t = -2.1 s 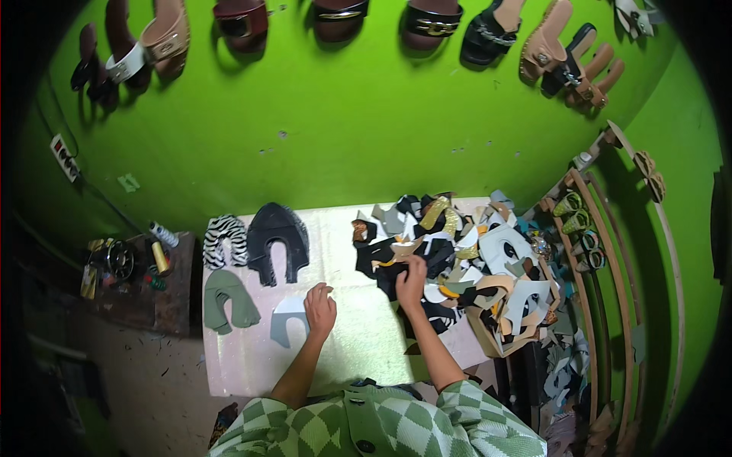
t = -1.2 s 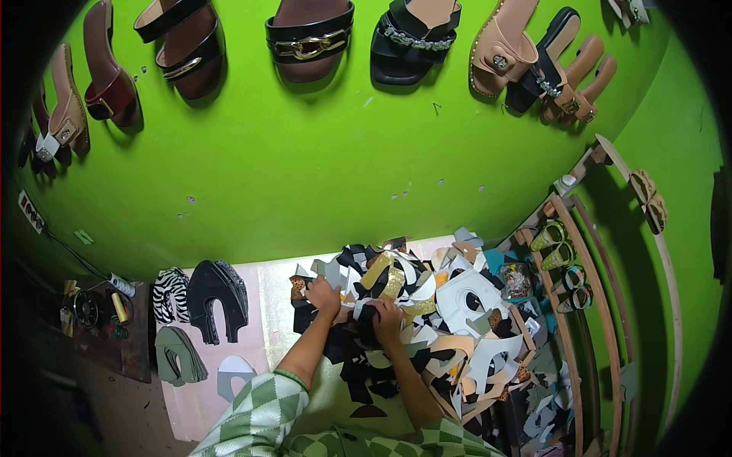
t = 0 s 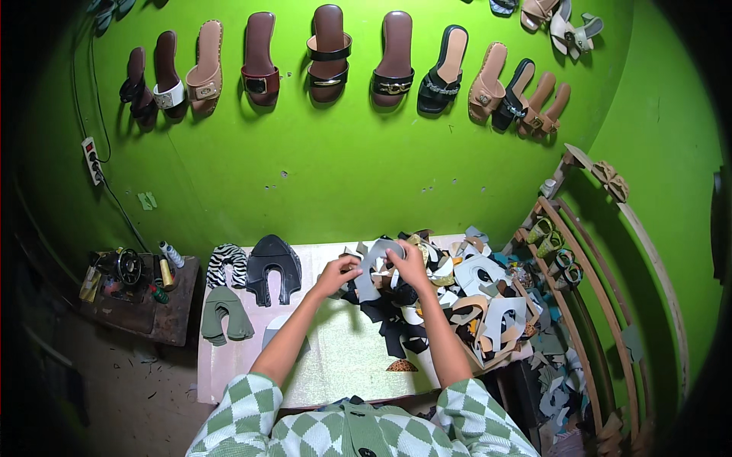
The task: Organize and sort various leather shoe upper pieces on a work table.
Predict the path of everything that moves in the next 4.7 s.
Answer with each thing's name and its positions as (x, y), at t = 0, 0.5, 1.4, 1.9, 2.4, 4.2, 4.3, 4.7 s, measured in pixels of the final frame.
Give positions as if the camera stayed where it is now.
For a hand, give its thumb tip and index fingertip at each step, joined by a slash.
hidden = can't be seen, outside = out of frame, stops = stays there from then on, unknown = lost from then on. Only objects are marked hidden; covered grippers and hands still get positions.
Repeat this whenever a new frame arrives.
gray U-shaped leather upper: (376, 255) (346, 344) (345, 354) stops
left hand: (362, 272)/(360, 266) (334, 335)/(335, 332) (336, 330)/(338, 320) (350, 301)/(349, 281) (348, 303)/(347, 286) (338, 345)/(334, 342) (337, 346)/(333, 343) (332, 349)/(327, 346)
right hand: (388, 251)/(388, 249) (366, 355)/(372, 352) (373, 324)/(369, 312) (372, 270)/(370, 263) (381, 255)/(384, 256) (361, 348)/(365, 348) stops

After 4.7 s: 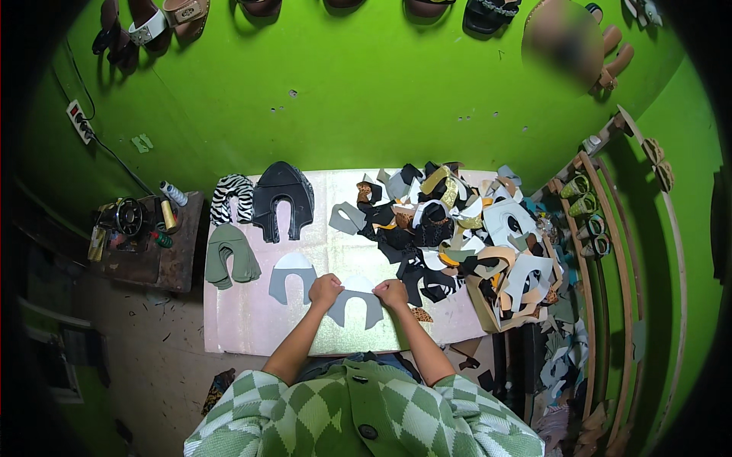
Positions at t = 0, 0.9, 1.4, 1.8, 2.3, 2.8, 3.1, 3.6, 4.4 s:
gray U-shaped leather upper: (356, 298) (355, 299) (357, 297) (357, 297) (357, 297) (356, 296) (355, 297) (336, 284) (292, 274)
white leather toe cap: (358, 283) (356, 284) (358, 285) (358, 285) (358, 285) (357, 285) (356, 286) (338, 269) (295, 262)
left hand: (343, 289)/(339, 285) (340, 290)/(338, 285) (343, 305)/(350, 291) (344, 306)/(347, 289) (347, 303)/(346, 288) (341, 291)/(334, 285) (340, 289)/(336, 288) (317, 274)/(314, 272) (282, 269)/(278, 268)
right hand: (374, 291)/(378, 291) (375, 291)/(378, 290) (368, 305)/(359, 290) (386, 303)/(378, 290) (379, 307)/(371, 293) (374, 293)/(381, 292) (374, 293)/(380, 295) (357, 276)/(361, 277) (316, 267)/(323, 269)

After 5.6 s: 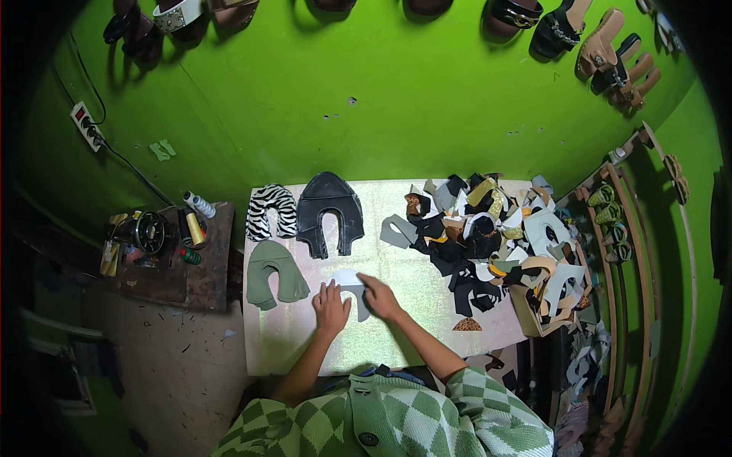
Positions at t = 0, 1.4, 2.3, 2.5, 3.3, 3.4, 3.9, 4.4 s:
gray U-shaped leather upper: (397, 230) (409, 266) (422, 298) stops
left hand: (349, 300)/(338, 285) (385, 262)/(383, 260) (398, 314)/(403, 295) (400, 310)/(403, 296) (410, 295)/(413, 287) (412, 296)/(415, 288) (415, 286)/(418, 276) (423, 266)/(425, 254)
right hand: (369, 291)/(362, 277) (428, 273)/(432, 263) (420, 312)/(419, 295) (427, 312)/(423, 294) (484, 266)/(480, 264) (482, 266)/(479, 263) (471, 248)/(482, 222) (472, 246)/(467, 249)

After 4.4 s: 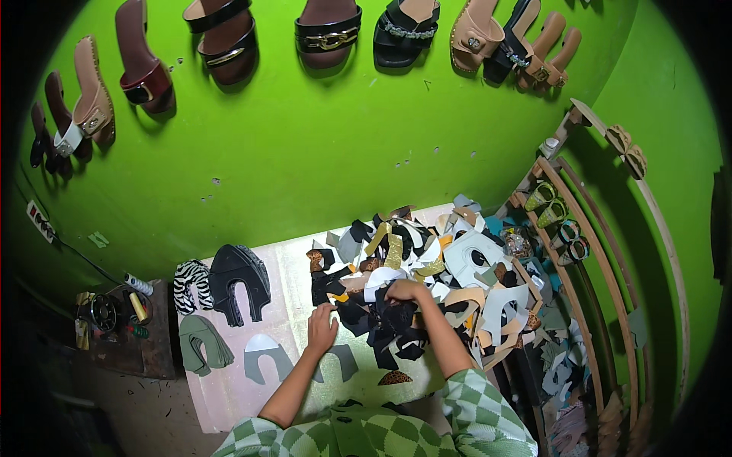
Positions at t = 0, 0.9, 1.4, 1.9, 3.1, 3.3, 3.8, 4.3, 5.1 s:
white leather toe cap: hidden hidden (395, 289) (359, 333) (328, 337) stops
gray U-shaped leather upper: (382, 278) (376, 274) (371, 264) (350, 265) stops
left hand: (335, 320)/(335, 308) (374, 276)/(369, 272) (364, 265)/(360, 259) (346, 314)/(345, 310) (315, 343)/(312, 342) (316, 344)/(313, 343) (321, 358)/(320, 345) (321, 361)/(320, 344) (319, 342)/(312, 341)
right hand: (391, 289)/(388, 292) (425, 258)/(420, 255) (393, 272)/(385, 266) (357, 322)/(353, 306) (347, 339)/(353, 338) (347, 340)/(352, 339) (344, 353)/(334, 344) (360, 352)/(350, 341) (347, 338)/(353, 336)

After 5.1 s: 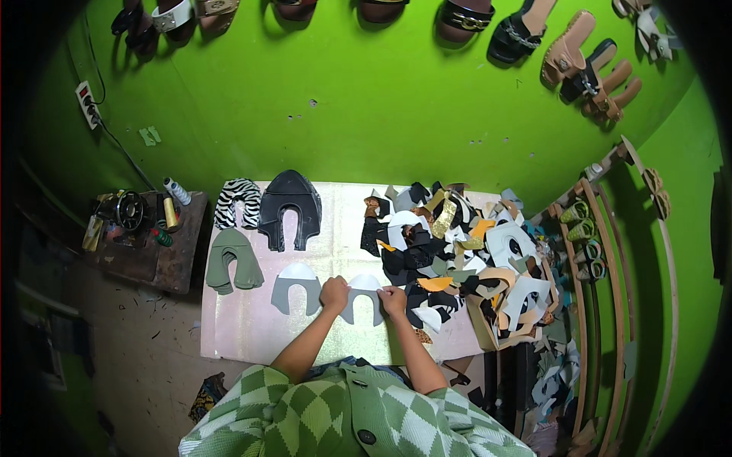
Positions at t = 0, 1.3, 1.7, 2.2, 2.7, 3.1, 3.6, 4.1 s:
gray U-shaped leather upper: (363, 295) (294, 285) stops
white leather toe cap: (364, 282) (298, 273) stops
gray U-shaped leather upper: (401, 221) (401, 221) (401, 221) (401, 221) (400, 224) (394, 221) (387, 257) (380, 282)
white leather toe cap: hidden hidden hidden hidden hidden hidden (410, 252) (375, 257)
left hand: (348, 288)/(342, 285) (283, 281)/(279, 273) (298, 300)/(290, 279) (300, 288)/(299, 274) (343, 277)/(344, 266) (377, 258)/(369, 232) (386, 249)/(384, 248) (377, 254)/(373, 257)
right hand: (377, 290)/(382, 290) (320, 284)/(324, 278) (309, 299)/(306, 280) (368, 271)/(367, 259) (389, 250)/(393, 241) (412, 228)/(403, 221) (420, 253)/(414, 250) (402, 275)/(404, 274)

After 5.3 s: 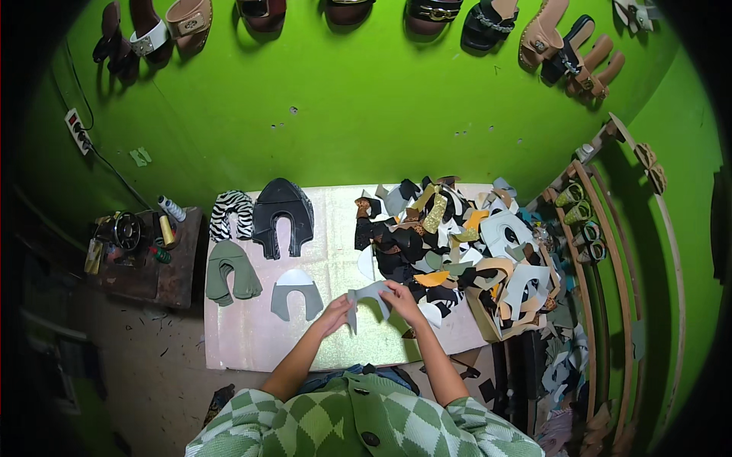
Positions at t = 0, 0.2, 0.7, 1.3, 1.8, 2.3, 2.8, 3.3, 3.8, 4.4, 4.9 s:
gray U-shaped leather upper: (368, 292) (362, 303) (361, 309) stops
white leather toe cap: (366, 263) (366, 263) (365, 261) (357, 282) (362, 292) stops
left hand: (352, 300)/(362, 301) (345, 306)/(345, 303) (343, 314)/(334, 304) (349, 301)/(335, 283) (348, 296)/(351, 290) (348, 298)/(346, 298) (348, 300)/(342, 302) (348, 301)/(342, 302) (346, 303)/(347, 299) (348, 318)/(351, 302) (349, 316)/(347, 300)
right hand: (379, 296)/(374, 291) (381, 304)/(381, 300) (372, 285)/(376, 273) (370, 286)/(364, 285) (374, 295)/(371, 294) (378, 301)/(380, 297) (382, 302)/(383, 298) (382, 303)/(384, 300) (379, 308)/(376, 302) (387, 318)/(374, 305) (388, 317)/(378, 301)

